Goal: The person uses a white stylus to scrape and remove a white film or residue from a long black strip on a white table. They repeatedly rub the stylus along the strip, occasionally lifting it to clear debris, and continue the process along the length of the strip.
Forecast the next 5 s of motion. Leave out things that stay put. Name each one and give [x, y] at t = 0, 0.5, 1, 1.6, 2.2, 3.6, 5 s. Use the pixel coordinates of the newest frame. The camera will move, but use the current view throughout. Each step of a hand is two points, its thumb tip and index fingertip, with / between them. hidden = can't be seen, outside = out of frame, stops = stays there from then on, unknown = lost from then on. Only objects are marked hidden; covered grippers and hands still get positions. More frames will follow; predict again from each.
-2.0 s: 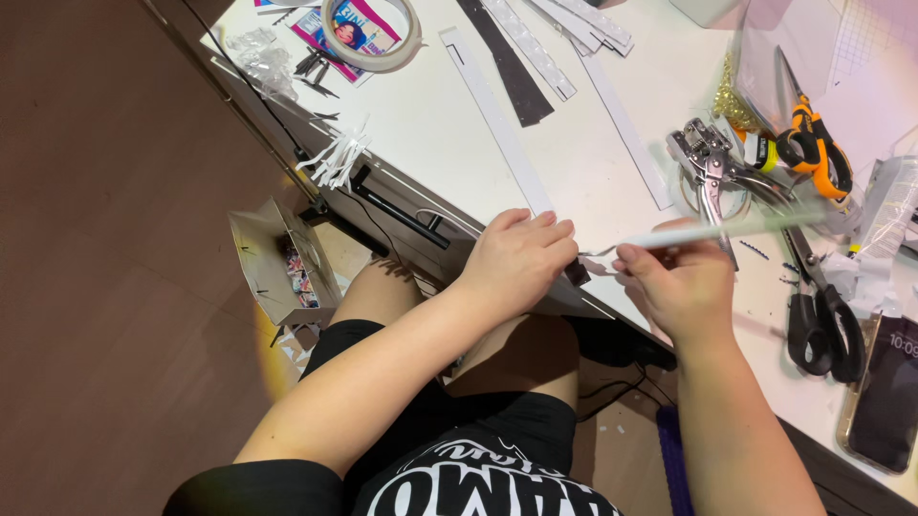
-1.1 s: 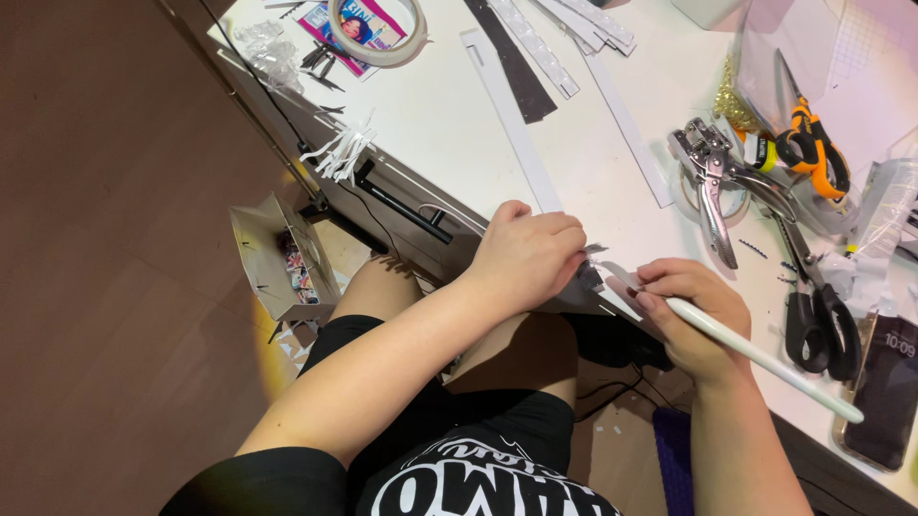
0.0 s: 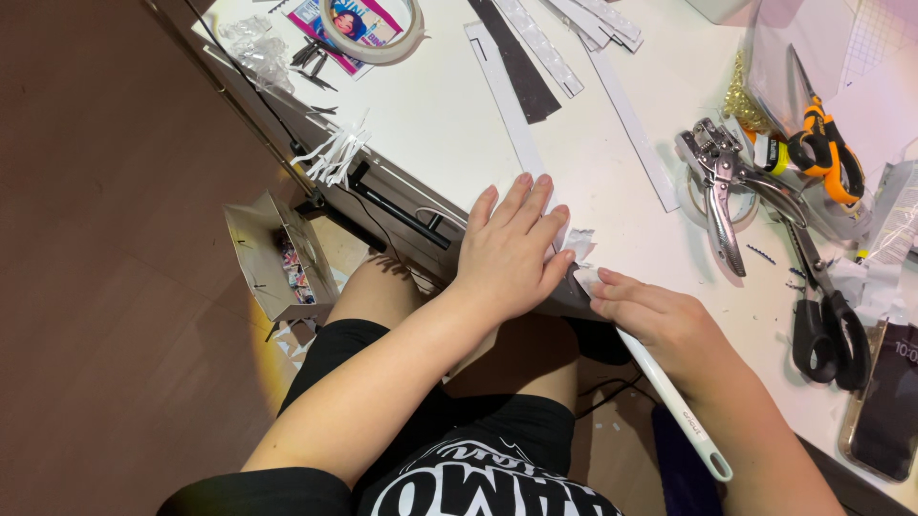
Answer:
white stylus-like scraper with metal tip: [656, 376] [682, 378] [666, 383] [658, 386] [680, 352] [616, 322] [638, 348]
left hand: [572, 253]/[564, 212] [571, 254]/[563, 214] [570, 252]/[564, 213] [572, 252]/[564, 213] [572, 252]/[563, 214] [559, 239]/[564, 213] [572, 223]/[539, 153]
right hand: [603, 316]/[598, 312] [614, 325]/[599, 320] [613, 333]/[601, 317] [612, 329]/[599, 317] [614, 298]/[604, 293] [579, 266]/[572, 258] [591, 295]/[586, 282]

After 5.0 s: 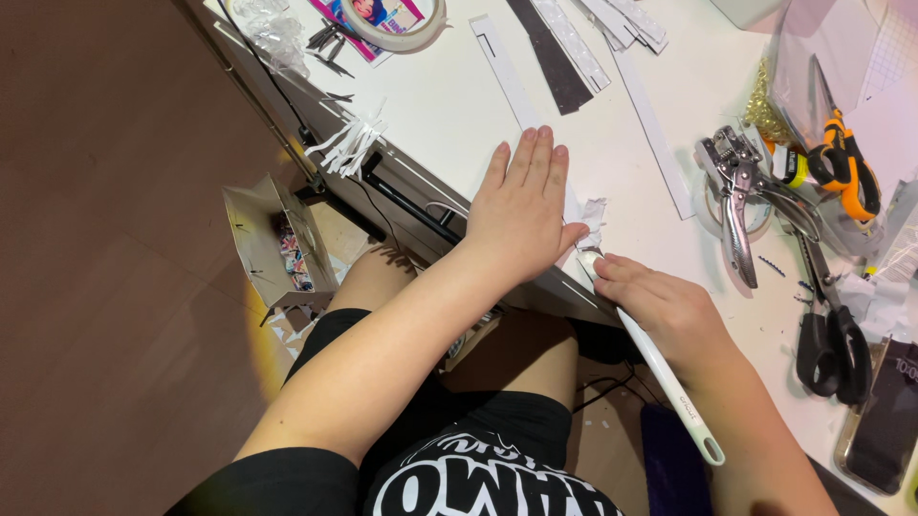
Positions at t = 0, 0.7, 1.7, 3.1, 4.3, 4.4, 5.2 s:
white stylus-like scraper with metal tip: [650, 355] [726, 294] [636, 334] [702, 365] [678, 329] [654, 297] [793, 234]
long black strip covered in white film: [538, 151] [544, 155] [540, 145] [563, 183] [562, 170] stops
left hand: [588, 226]/[558, 152] [582, 217]/[564, 155] [579, 216]/[568, 157] [609, 334]/[632, 310] [631, 319]/[635, 301] [630, 319]/[633, 303] [616, 328]/[628, 309]
right hand: [605, 300]/[599, 287] [620, 271]/[618, 262] [596, 269]/[590, 266] [642, 310]/[632, 301] [633, 272]/[613, 260] [603, 242]/[596, 234] [729, 215]/[697, 228]

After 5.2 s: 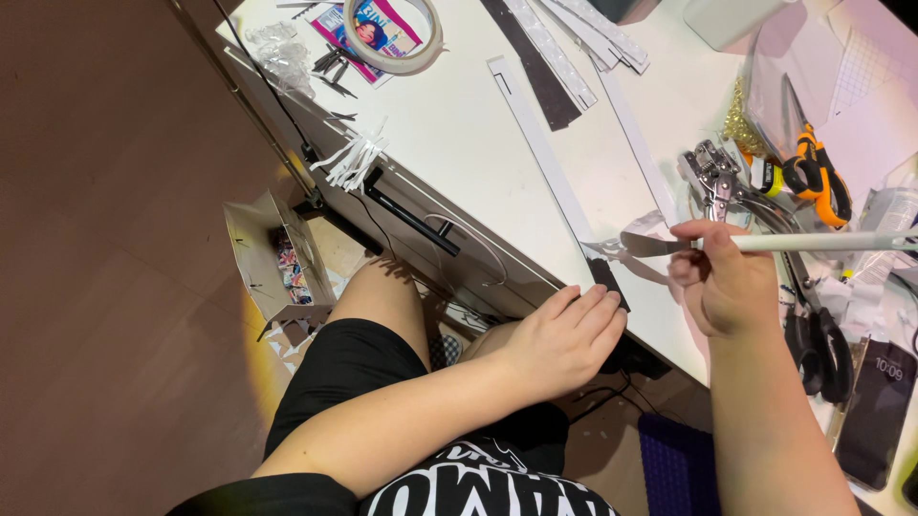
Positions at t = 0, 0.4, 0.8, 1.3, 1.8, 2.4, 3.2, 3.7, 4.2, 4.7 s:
white stylus-like scraper with metal tip: [770, 242] [769, 333] [694, 347] [677, 347] [682, 356] [707, 302] [684, 356] [675, 334] [698, 335] [673, 336]
right hand: [711, 225]/[682, 238] [678, 296]/[681, 280] [629, 307]/[625, 296] [636, 299]/[620, 291] [640, 315]/[620, 306] [622, 278]/[617, 264] [649, 309]/[625, 296] [619, 293]/[610, 283] [626, 303]/[624, 297] [622, 289]/[610, 285]

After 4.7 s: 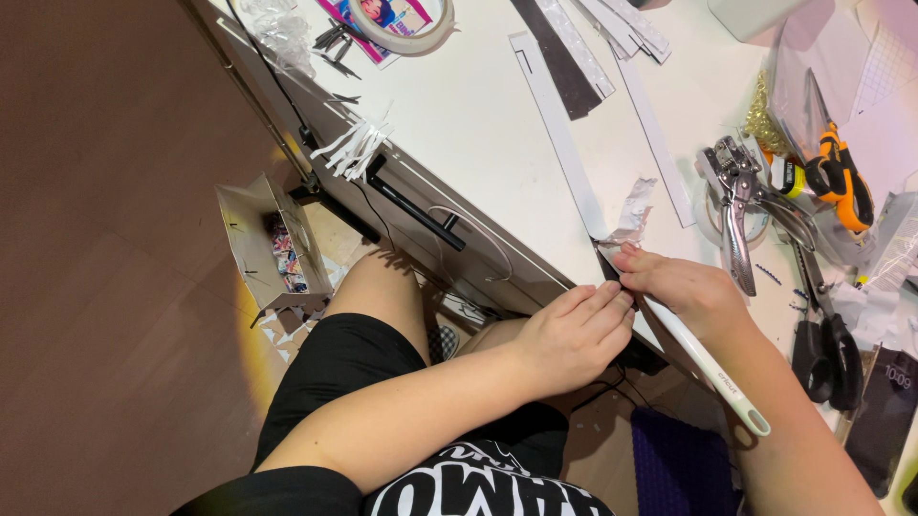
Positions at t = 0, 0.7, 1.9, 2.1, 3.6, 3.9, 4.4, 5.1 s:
white stylus-like scraper with metal tip: [686, 341] [746, 232] [697, 337] [681, 345] [737, 327] [737, 330] [668, 337] [665, 326]
long black strip covered in white film: [572, 166] [570, 170] [573, 166] [574, 169] [580, 206] [564, 188] [561, 183] [551, 170]
left hand: [622, 327]/[633, 314] [621, 330]/[628, 319] [618, 327]/[632, 308] [618, 326]/[632, 311] [612, 361]/[656, 314] [607, 354]/[638, 317] [561, 303]/[595, 274] [572, 302]/[595, 277]
right hand: [634, 291]/[621, 285] [642, 248]/[649, 237] [625, 291]/[617, 282] [633, 291]/[615, 280] [639, 295]/[642, 285] [641, 297]/[646, 286] [619, 286]/[606, 278] [601, 288]/[603, 275]

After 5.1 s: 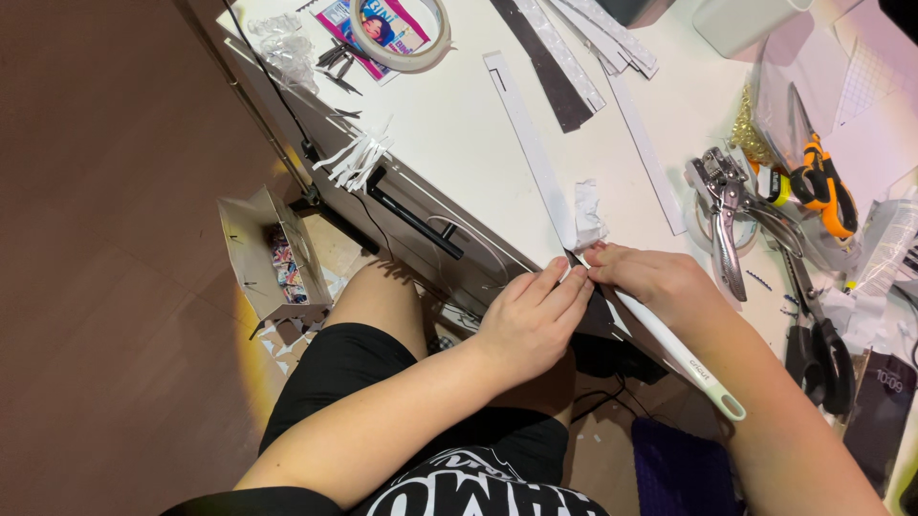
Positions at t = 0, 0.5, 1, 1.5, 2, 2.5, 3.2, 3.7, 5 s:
white stylus-like scraper with metal tip: [658, 333] [652, 323] [671, 264] [731, 183] [661, 320] [647, 312] [629, 306] [670, 156] [698, 289]
right hand: [597, 296]/[598, 283] [590, 278]/[592, 270] [601, 250]/[586, 239] [651, 220]/[649, 212] [603, 281]/[584, 272] [593, 278]/[585, 263] [580, 258]/[572, 248] [585, 203]/[581, 193] [608, 257]/[606, 250]

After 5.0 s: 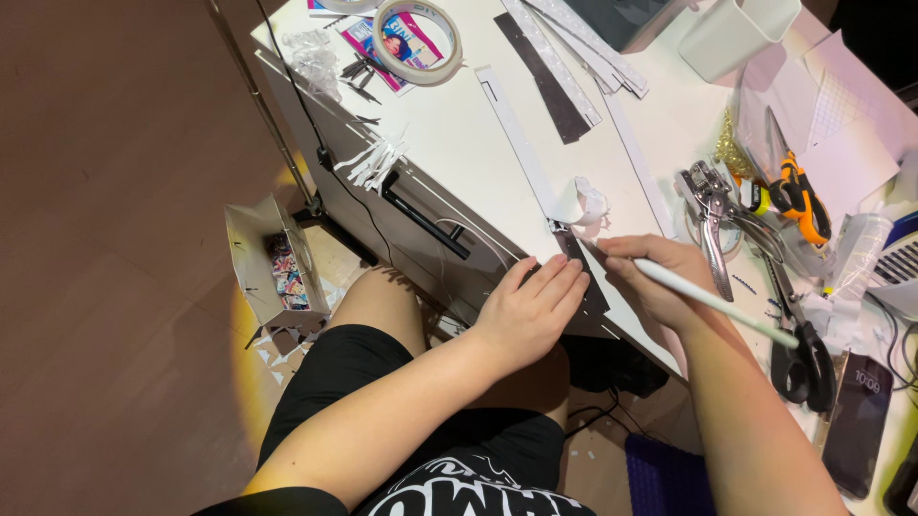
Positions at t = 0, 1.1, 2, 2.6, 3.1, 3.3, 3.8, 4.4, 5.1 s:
white stylus-like scraper with metal tip: [688, 290] [627, 296] [639, 193] [661, 123] [685, 324] [662, 331] [627, 303] [616, 280] [679, 278]
long black strip covered in white film: [539, 186] [534, 179] [544, 187] [545, 189] [542, 182] [543, 184] [544, 181] [542, 176] [558, 197]
right hand: [605, 260]/[603, 254] [581, 247]/[574, 246] [569, 214]/[563, 210] [624, 158]/[629, 156] [611, 293]/[605, 285] [596, 290]/[585, 288] [583, 268]/[573, 256] [573, 238]/[561, 233] [598, 261]/[597, 249]

